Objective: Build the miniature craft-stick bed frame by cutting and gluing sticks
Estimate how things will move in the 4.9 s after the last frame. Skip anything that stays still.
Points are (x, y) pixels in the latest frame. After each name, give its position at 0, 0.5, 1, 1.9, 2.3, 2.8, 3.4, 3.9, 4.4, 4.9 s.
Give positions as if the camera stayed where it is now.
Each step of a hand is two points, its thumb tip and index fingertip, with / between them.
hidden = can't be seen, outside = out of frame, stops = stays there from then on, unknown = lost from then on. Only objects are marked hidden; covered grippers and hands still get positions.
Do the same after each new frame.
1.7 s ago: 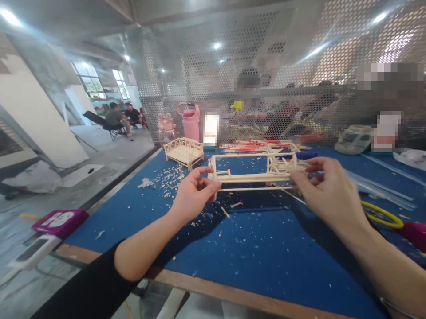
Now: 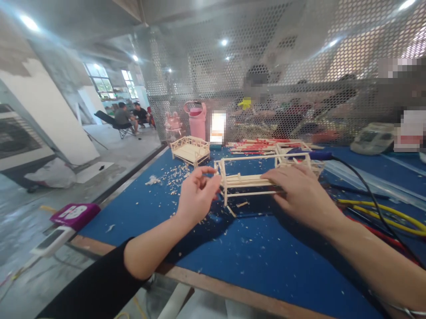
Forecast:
craft-stick bed frame: (261, 180) (259, 176) (279, 156) (272, 154) (272, 155) (273, 155) (281, 153) (271, 153) (255, 163) (259, 138)
left hand: (219, 174)/(215, 170) (227, 150)/(223, 170) (229, 159)/(233, 176) (269, 200)/(266, 204) (271, 201)/(268, 204) (259, 182)/(259, 192) (229, 170)/(227, 170) (211, 157)/(214, 158) (235, 167)/(236, 164) (230, 136)/(234, 143)
right hand: (274, 187)/(262, 180) (292, 180)/(285, 170) (277, 165)/(271, 164) (286, 156)/(286, 168) (286, 157)/(285, 168) (286, 158)/(284, 169) (300, 151)/(298, 159) (281, 164)/(281, 166) (264, 174)/(262, 175) (270, 169)/(266, 169)

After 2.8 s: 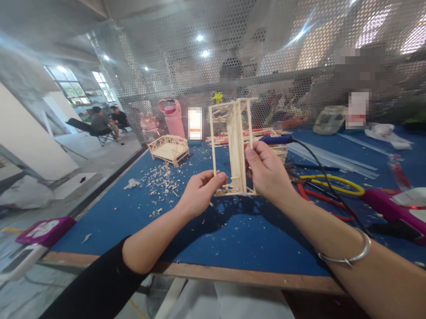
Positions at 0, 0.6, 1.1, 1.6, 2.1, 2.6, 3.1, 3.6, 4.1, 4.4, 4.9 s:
craft-stick bed frame: (234, 147) (243, 144) (232, 145) (222, 156) (223, 132) (219, 153) (226, 166) (222, 167) stops
left hand: (225, 173)/(228, 182) (202, 166)/(202, 166) (182, 155)/(188, 156) (203, 162)/(206, 159) (196, 133)/(201, 140) (204, 138)/(210, 144) (216, 159)/(220, 160) (214, 164)/(217, 167) (199, 197)/(190, 205) (155, 195)/(162, 192) (186, 147)/(190, 152)
right hand: (245, 148)/(245, 158) (256, 140)/(257, 148) (238, 154)/(243, 156) (230, 165)/(230, 166) (234, 160)/(234, 161) (213, 203)/(203, 197) (221, 207)/(223, 209) (211, 191)/(205, 199) (217, 193)/(213, 197) (238, 165)/(236, 152) (204, 206)/(208, 209)

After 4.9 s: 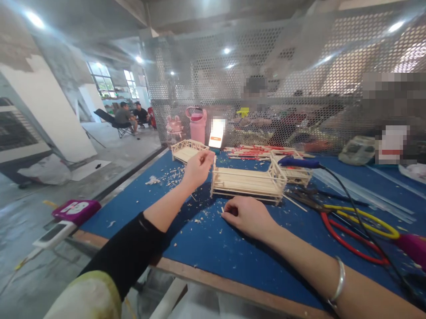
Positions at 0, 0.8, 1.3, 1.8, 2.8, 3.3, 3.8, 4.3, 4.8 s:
short wooden stick piece: (222, 210) (240, 192) (240, 186) (234, 182) (232, 181) (239, 193) (246, 206) (253, 220) (252, 225)
left hand: (214, 153)/(216, 158) (239, 193)/(232, 196) (222, 157)/(229, 156) (224, 174)/(232, 168) (225, 172)/(231, 164) (216, 166)/(222, 163) (215, 168)/(224, 167) (218, 169)/(226, 166) (217, 166)/(222, 166)
right hand: (223, 212)/(225, 216) (240, 199)/(244, 193) (240, 188)/(241, 190) (232, 182)/(236, 183) (234, 181)/(233, 183) (246, 193)/(237, 188) (255, 195)/(235, 184) (263, 226)/(257, 224) (260, 224)/(250, 220)

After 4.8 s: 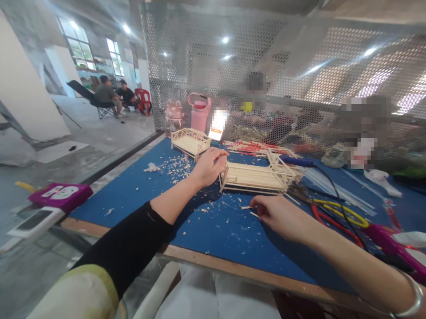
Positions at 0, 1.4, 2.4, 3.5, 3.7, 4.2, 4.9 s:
short wooden stick piece: (254, 214) (233, 169) (237, 168) (236, 169) (237, 173) (239, 185) (243, 202)
left hand: (224, 157)/(228, 158) (224, 167)/(236, 163) (234, 169)/(240, 155) (232, 169)/(238, 154) (232, 169)/(237, 155) (231, 169)/(237, 154) (211, 145)/(212, 145)
right hand: (261, 214)/(250, 211) (233, 171)/(235, 171) (235, 172)/(239, 168) (239, 176)/(243, 169) (252, 176)/(254, 168) (247, 179)/(238, 174) (274, 200)/(273, 205)

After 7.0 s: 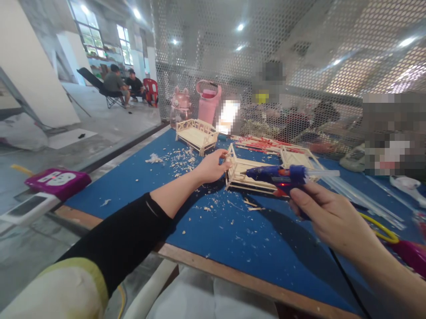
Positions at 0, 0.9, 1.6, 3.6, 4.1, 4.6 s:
craft-stick bed frame: (258, 175) (258, 176) (258, 177) (278, 182) (278, 184) (272, 175)
blue hot glue gun: (281, 177) (280, 177) (280, 177) hidden hidden (417, 138)
left hand: (229, 164)/(229, 155) (230, 164)/(229, 154) (230, 164)/(228, 154) (241, 146)/(246, 153) (241, 147)/(246, 154) (229, 143)/(236, 146)
right hand: (287, 189)/(295, 207) (288, 189)/(285, 201) (288, 189)/(289, 203) unknown

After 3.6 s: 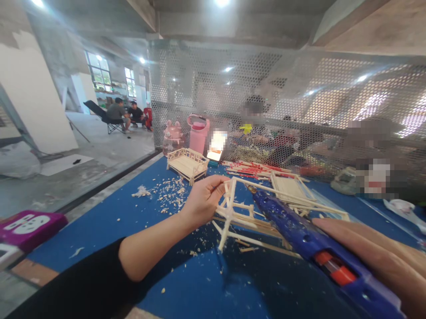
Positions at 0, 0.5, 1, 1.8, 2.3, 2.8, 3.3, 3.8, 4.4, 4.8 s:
craft-stick bed frame: (270, 222) (270, 224) (264, 213) (247, 192) (248, 204) (254, 208) (258, 212) stops
blue hot glue gun: hidden hidden (394, 178) (311, 198) stops
short wooden stick piece: (242, 243) (242, 243) (242, 243) (242, 243) (242, 243) (252, 254) (261, 229) (242, 222) (240, 221) (238, 220)
left hand: (228, 184)/(235, 190) (229, 184)/(235, 191) (217, 179)/(225, 181) (209, 172)/(214, 172) (216, 185)/(222, 186) (220, 189)/(228, 188) (216, 196)/(231, 188) (227, 201)/(235, 198) stops

